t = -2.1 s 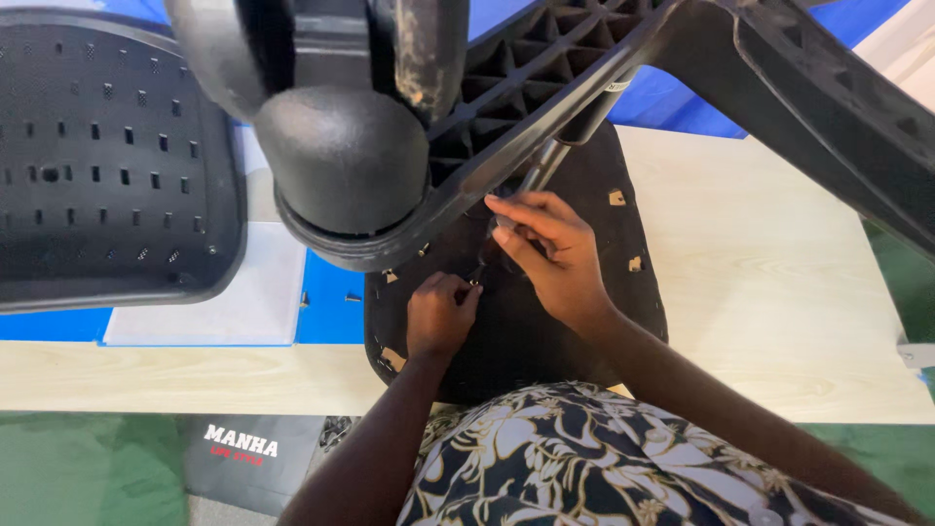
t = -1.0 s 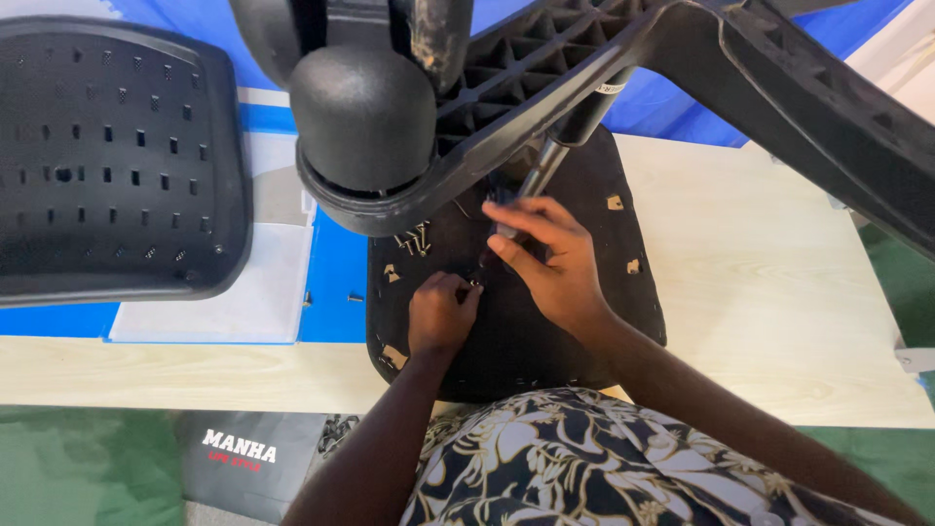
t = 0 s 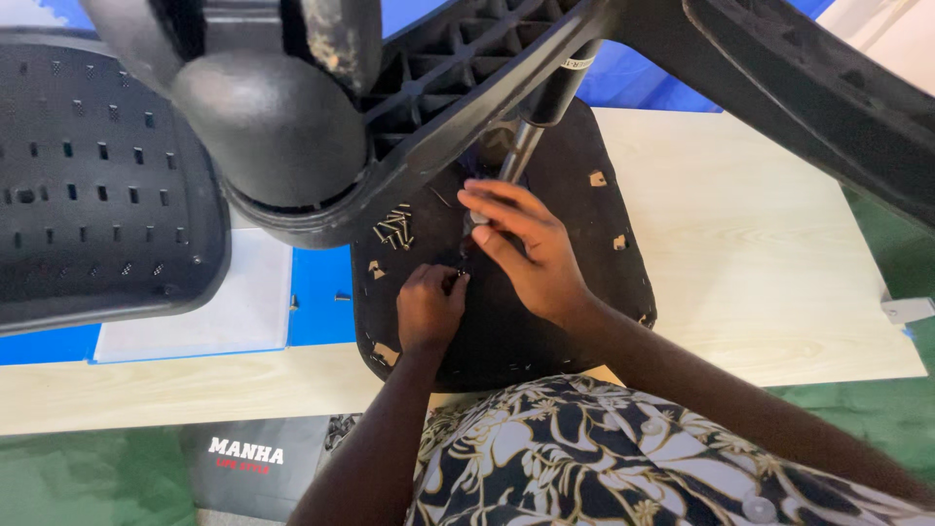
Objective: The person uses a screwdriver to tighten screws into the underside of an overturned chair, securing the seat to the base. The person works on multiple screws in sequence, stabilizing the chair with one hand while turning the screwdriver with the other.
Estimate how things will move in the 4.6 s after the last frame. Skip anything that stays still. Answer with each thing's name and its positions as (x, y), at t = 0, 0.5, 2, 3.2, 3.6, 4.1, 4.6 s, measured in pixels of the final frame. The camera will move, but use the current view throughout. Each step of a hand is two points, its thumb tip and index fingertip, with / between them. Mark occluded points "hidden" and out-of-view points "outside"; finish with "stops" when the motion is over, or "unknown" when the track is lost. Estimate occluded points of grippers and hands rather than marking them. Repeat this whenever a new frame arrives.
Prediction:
right hand: (479, 235)/(464, 199) (495, 218)/(476, 183) (468, 215)/(460, 192) (484, 220)/(469, 195) (487, 236)/(467, 207) (464, 209)/(448, 187) (465, 209)/(449, 187)

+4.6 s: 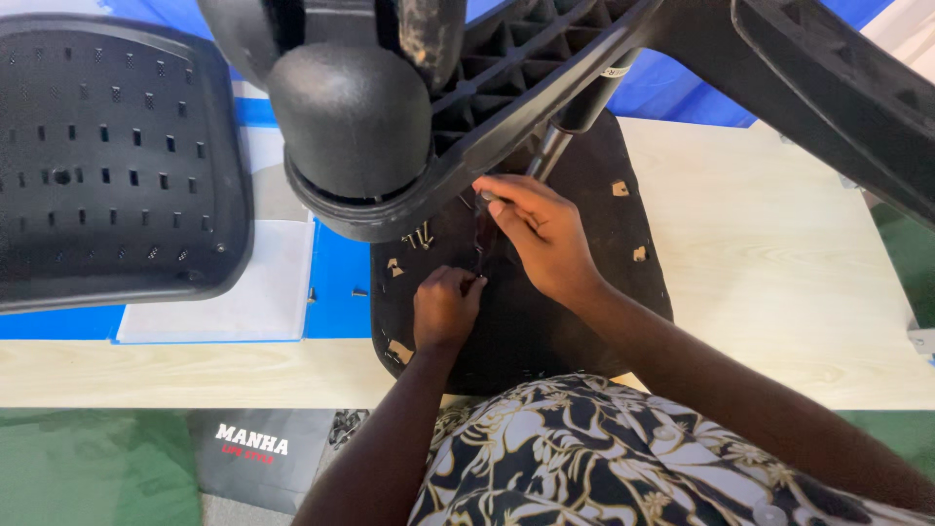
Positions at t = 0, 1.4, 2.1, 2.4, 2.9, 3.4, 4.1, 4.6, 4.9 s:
red and black screwdriver: (484, 229) (491, 250) (491, 242) (487, 249) (486, 241) stops
right hand: (493, 209)/(479, 187) (499, 248)/(490, 218) (513, 234)/(493, 204) (494, 231)/(487, 203) (489, 220)/(481, 189) (493, 219)/(478, 188) (489, 228)/(481, 194) (494, 221)/(483, 193) (489, 228)/(474, 195)

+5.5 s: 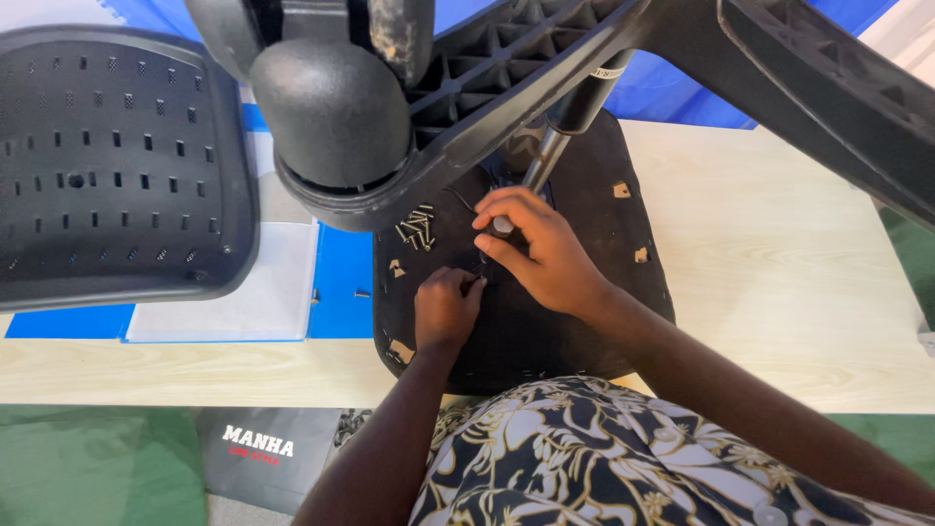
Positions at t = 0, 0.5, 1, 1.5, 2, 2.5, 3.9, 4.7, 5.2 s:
red and black screwdriver: (492, 243) (491, 249) (489, 260) (496, 253) (493, 253) (521, 255) (545, 267) (605, 258) (587, 250)
left hand: (481, 281)/(472, 280) (481, 281)/(472, 282) (481, 283)/(472, 282) (481, 281)/(472, 279) (481, 281)/(472, 278) (483, 279)/(476, 277) (415, 243)/(411, 237) (496, 247)/(498, 247) (563, 283)/(573, 275)
right hand: (479, 246)/(481, 225) (492, 255)/(496, 239) (506, 264)/(510, 258) (511, 255)/(525, 244) (502, 265)/(521, 247) (516, 252)/(551, 261) (559, 275)/(556, 283) (601, 278)/(607, 283) (578, 282)/(587, 273)

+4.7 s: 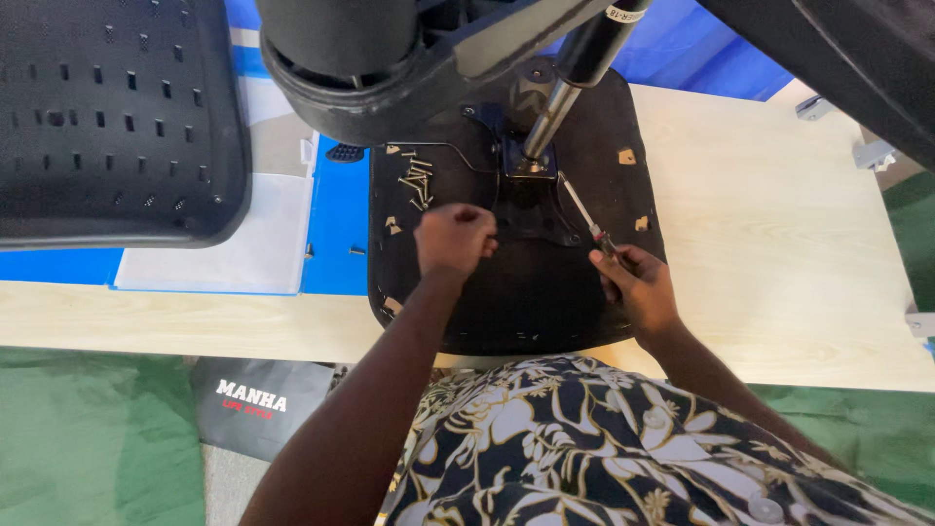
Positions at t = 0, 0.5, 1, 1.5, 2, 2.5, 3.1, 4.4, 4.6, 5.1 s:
red and black screwdriver: (599, 235) (581, 226) (608, 206) (583, 209) (591, 216) (656, 206) (635, 205) (610, 193) (611, 197) (619, 192)
small metal screw: hidden (559, 262) (556, 240) (563, 238) (569, 242) (566, 243) (566, 240) stops
left hand: (488, 219)/(490, 219) (555, 260)/(565, 252) (546, 248)/(549, 239) (560, 242)/(558, 235) (570, 251)/(561, 246) stops
right hand: (593, 256)/(600, 262) (570, 259)/(580, 250) (594, 239)/(605, 228) (577, 243)/(594, 230) (589, 246)/(599, 237) (687, 194)/(703, 177) (663, 193)/(678, 162) (641, 181)/(647, 133) (633, 177)/(632, 143) (668, 175)/(654, 143)

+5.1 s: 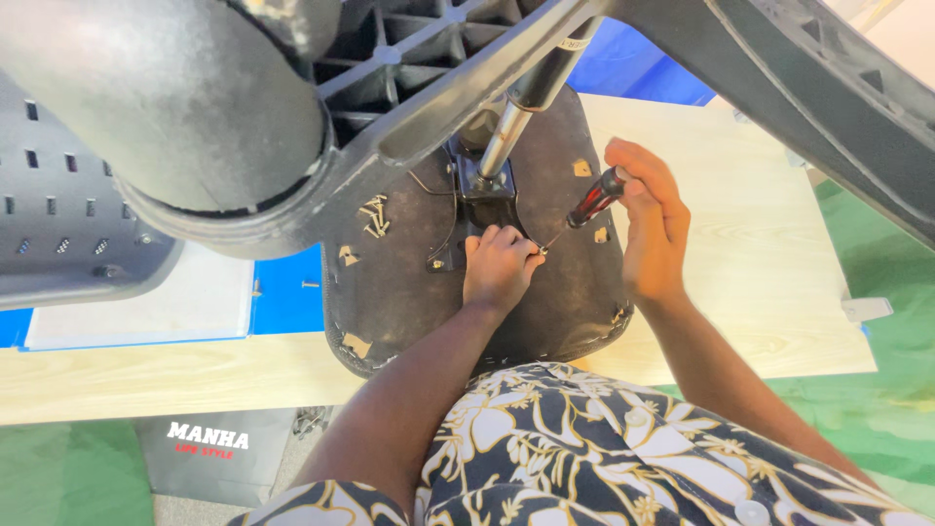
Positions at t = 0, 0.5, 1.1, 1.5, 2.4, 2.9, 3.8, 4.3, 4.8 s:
right hand: (632, 191)/(618, 160) (628, 184)/(617, 157) (613, 188)/(607, 160) (603, 196)/(601, 167) (604, 200)/(595, 172) (610, 189)/(602, 166) stops

